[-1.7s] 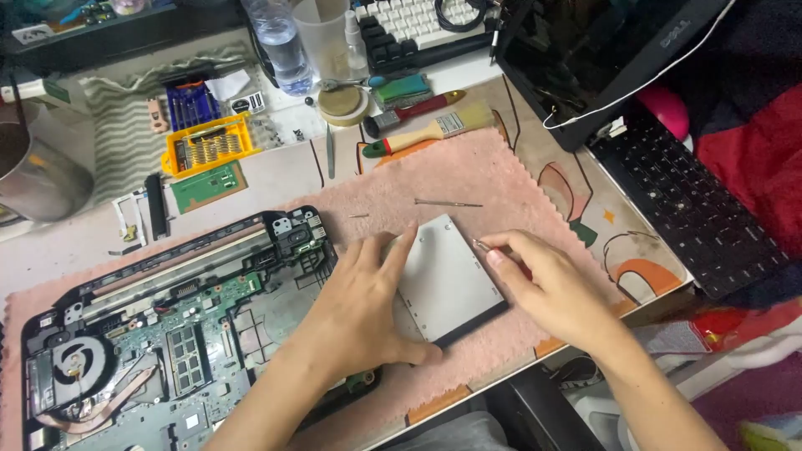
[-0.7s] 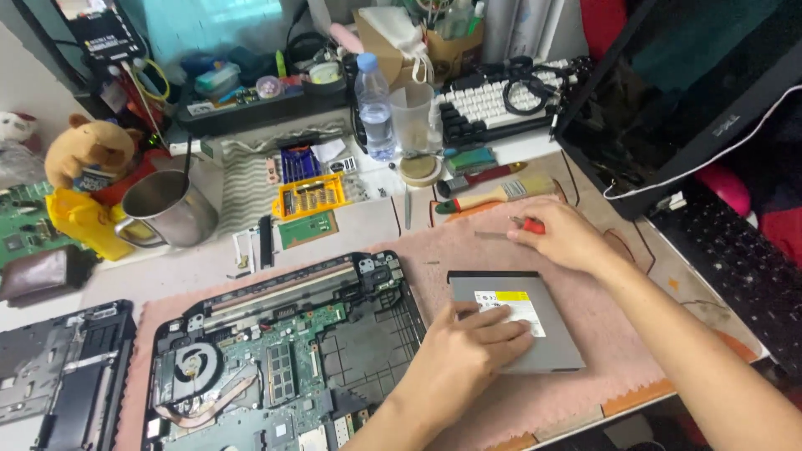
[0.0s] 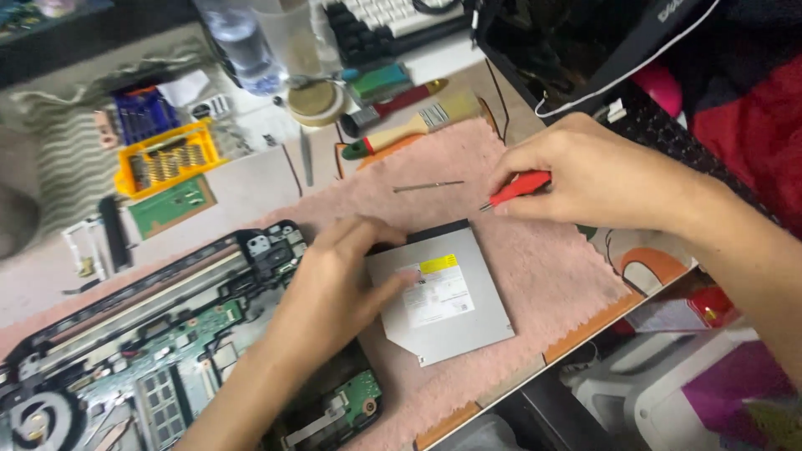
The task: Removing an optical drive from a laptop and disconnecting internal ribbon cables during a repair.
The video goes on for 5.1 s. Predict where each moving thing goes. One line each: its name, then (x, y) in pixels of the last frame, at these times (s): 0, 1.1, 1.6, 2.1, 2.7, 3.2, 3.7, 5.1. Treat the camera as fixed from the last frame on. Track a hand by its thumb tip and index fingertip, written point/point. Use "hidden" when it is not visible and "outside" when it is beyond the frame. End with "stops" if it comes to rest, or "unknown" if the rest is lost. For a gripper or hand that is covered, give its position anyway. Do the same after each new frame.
red-handled screwdriver: (520, 188) (498, 197) (493, 204) hidden hidden hidden (483, 197) (491, 201)
left hand: (413, 276)/(401, 246) (474, 265)/(470, 224) (475, 265)/(470, 226) (476, 265)/(450, 224) (477, 264)/(446, 221) (478, 265)/(468, 225) stops
right hand: (499, 211)/(489, 198) (474, 217)/(467, 215) (474, 222)/(478, 220) (461, 216)/(475, 210) (472, 221)/(471, 219) (485, 217)/(484, 222) (468, 213)/(475, 210) (468, 223)/(477, 208)

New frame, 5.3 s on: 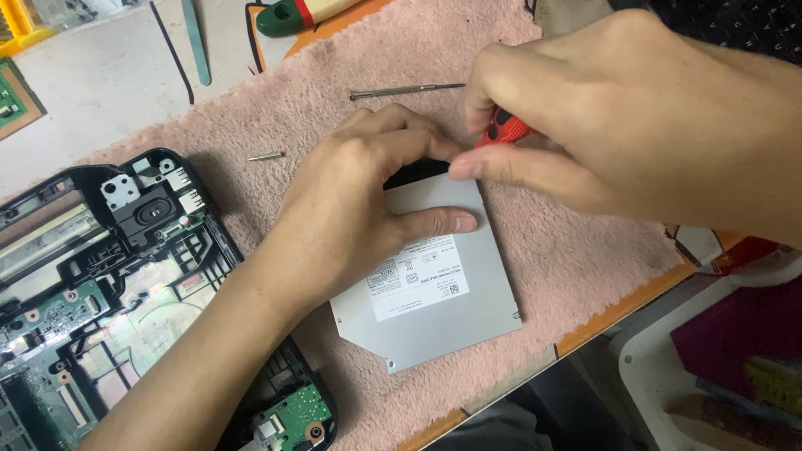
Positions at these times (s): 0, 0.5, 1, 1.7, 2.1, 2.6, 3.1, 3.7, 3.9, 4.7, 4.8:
silver optical drive: (425, 267) (424, 263) (422, 263) (418, 265) (416, 267) (416, 264) (420, 263) (418, 266) (415, 265) (411, 256) (411, 256)
red-handled screwdriver: (504, 128) (505, 130) (501, 145) (484, 149) (481, 142) (487, 137) (489, 138) (658, 85) (655, 220) (604, 266) (570, 300)
left hand: (474, 230)/(465, 165) (475, 232)/(453, 143) (476, 233)/(453, 136) (473, 231)/(446, 135) (470, 237)/(442, 144) (470, 233)/(447, 138) (471, 231)/(447, 149) (462, 197)/(468, 153) (467, 168)/(456, 166) (298, 78)/(273, 111) (308, 118)/(283, 133)
right hand: (459, 176)/(494, 129) (465, 160)/(490, 138) (493, 151)/(482, 158) (492, 159)/(455, 160) (474, 155)/(453, 147) (485, 201)/(463, 143) (487, 156)/(461, 143) (598, 142)/(602, 80) (615, 239)/(610, 224) (581, 264)/(573, 260) (553, 290)/(540, 305)

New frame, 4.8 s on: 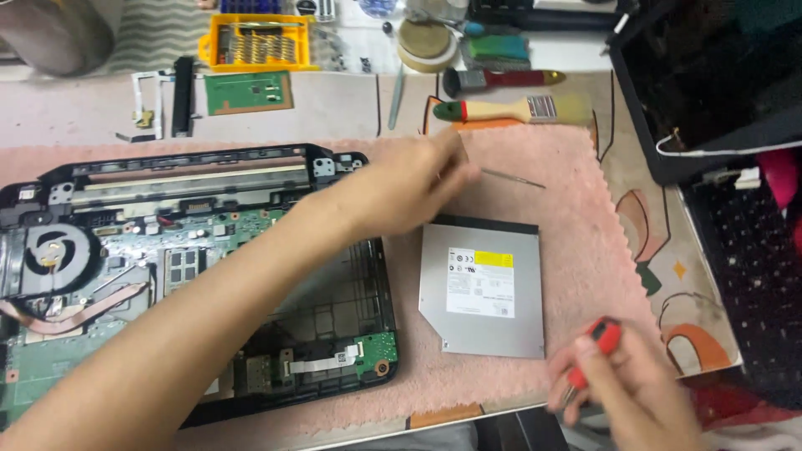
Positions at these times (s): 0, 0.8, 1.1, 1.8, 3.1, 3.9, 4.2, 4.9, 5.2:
silver optical drive: (481, 286) (497, 316) (489, 290) (476, 286) (478, 277) (477, 279) (477, 280) stops
red-handled screwdriver: (591, 353) (602, 332) (584, 283) (606, 226) (553, 187) (552, 189) (551, 190) (541, 199) (537, 202)
left hand: (473, 172)/(448, 175) (470, 259)/(454, 269) (475, 306)/(456, 296) (474, 176)/(453, 183) (520, 274)/(519, 219) stops
right hand: (581, 341)/(566, 353) (585, 329)/(574, 324) (564, 284)/(566, 287) (585, 231)/(606, 194) (527, 198)/(553, 163) (542, 187)/(553, 161) (548, 189)/(543, 165) (512, 200)/(534, 205) (520, 211)/(523, 207)

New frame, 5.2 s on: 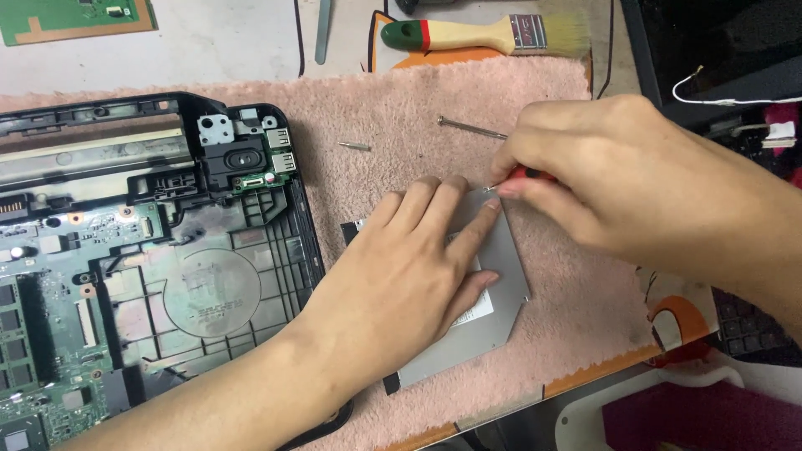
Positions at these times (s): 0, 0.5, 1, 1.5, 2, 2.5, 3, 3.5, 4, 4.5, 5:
silver optical drive: (440, 288) (442, 289) (440, 292) (441, 293) (441, 292) (442, 293) (445, 293) (450, 294) (457, 294) (457, 294) (459, 287)
red-handled screwdriver: (526, 175) (531, 179) (536, 182) (520, 178) (537, 169) (521, 173) (536, 171) (625, 179) (599, 184) (684, 241) (643, 316)
left hand: (499, 279)/(493, 198) (499, 278)/(492, 200) (501, 282)/(498, 201) (501, 282)/(498, 205) (501, 281)/(495, 203) (499, 282)/(490, 210) (503, 283)/(501, 201) (475, 232)/(476, 215) (452, 180)/(464, 176) (408, 154)/(451, 117) (494, 387)/(497, 311)
right hand: (504, 189)/(506, 181) (483, 196)/(545, 169) (522, 196)/(522, 194) (492, 178)/(504, 144) (487, 191)/(539, 174) (491, 214)/(508, 170) (495, 188)/(515, 175) (571, 207)/(556, 175) (543, 191)/(548, 172) (630, 273)/(667, 215) (599, 321)/(625, 285)

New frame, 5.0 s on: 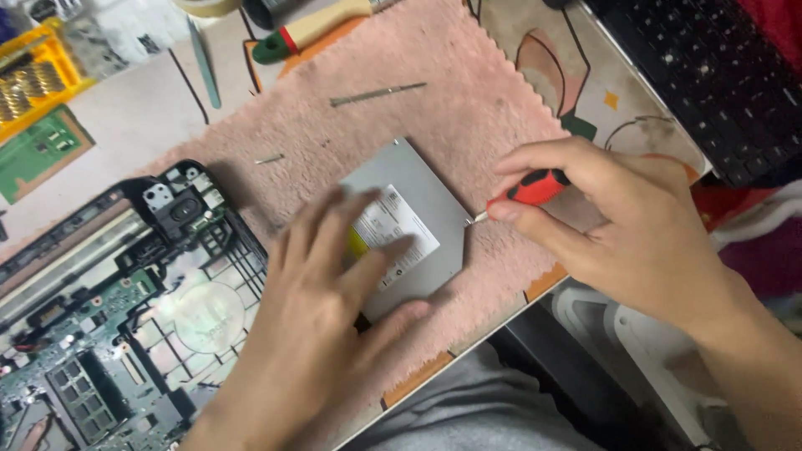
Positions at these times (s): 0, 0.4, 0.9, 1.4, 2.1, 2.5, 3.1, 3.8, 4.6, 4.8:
red-handled screwdriver: (529, 190) (522, 189) (516, 205) (495, 211) (495, 210) (489, 223) (481, 219) (482, 221) (513, 192) (524, 163)
left hand: (428, 306)/(409, 242) (432, 315)/(406, 241) stops
right hand: (494, 213)/(502, 171) (487, 213)/(491, 174) (481, 227)/(496, 194) (466, 238)/(495, 219) (483, 211)/(505, 225) (511, 223)/(497, 228) (502, 223)/(515, 211) (482, 228)/(470, 223) (523, 195)/(517, 192) (500, 173)/(487, 154)

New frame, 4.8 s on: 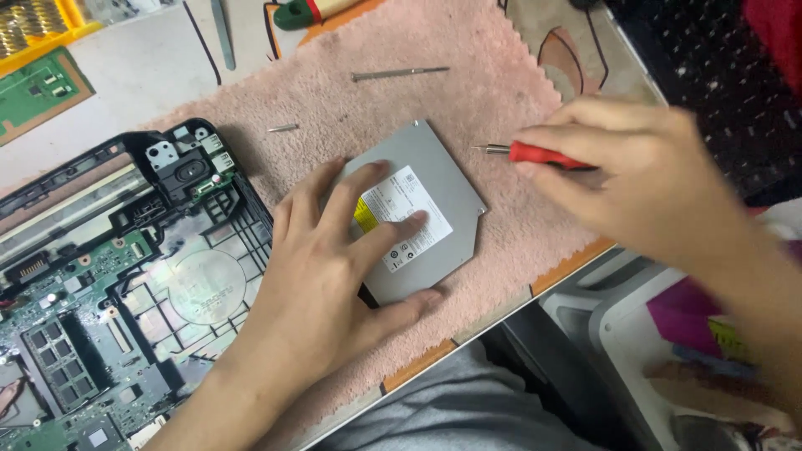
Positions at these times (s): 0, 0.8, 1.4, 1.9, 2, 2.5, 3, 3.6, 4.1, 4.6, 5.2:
silver optical drive: (396, 218) (389, 222) (384, 224) (377, 224) (378, 224) (379, 225) (377, 225) (380, 224) (387, 223) (390, 202) (381, 207)
red-handled screwdriver: (544, 154) (485, 175) (529, 179) stops
left hand: (441, 299)/(417, 222) (427, 304)/(406, 227) (421, 309)/(403, 225) (415, 303)/(393, 233) (415, 304)/(393, 232) (415, 303)/(393, 232) (417, 302)/(396, 231) (420, 300)/(394, 235) (425, 288)/(398, 242) (413, 209)/(387, 187) (406, 214)/(372, 182)
right hand: (522, 160)/(511, 140) (481, 221)/(480, 217) (375, 125)/(385, 124) (330, 108)/(317, 104) (326, 122)/(316, 112) (331, 112)/(338, 104) (352, 115)/(362, 99) (337, 118)/(338, 104) (275, 48)/(300, 45) outside outside

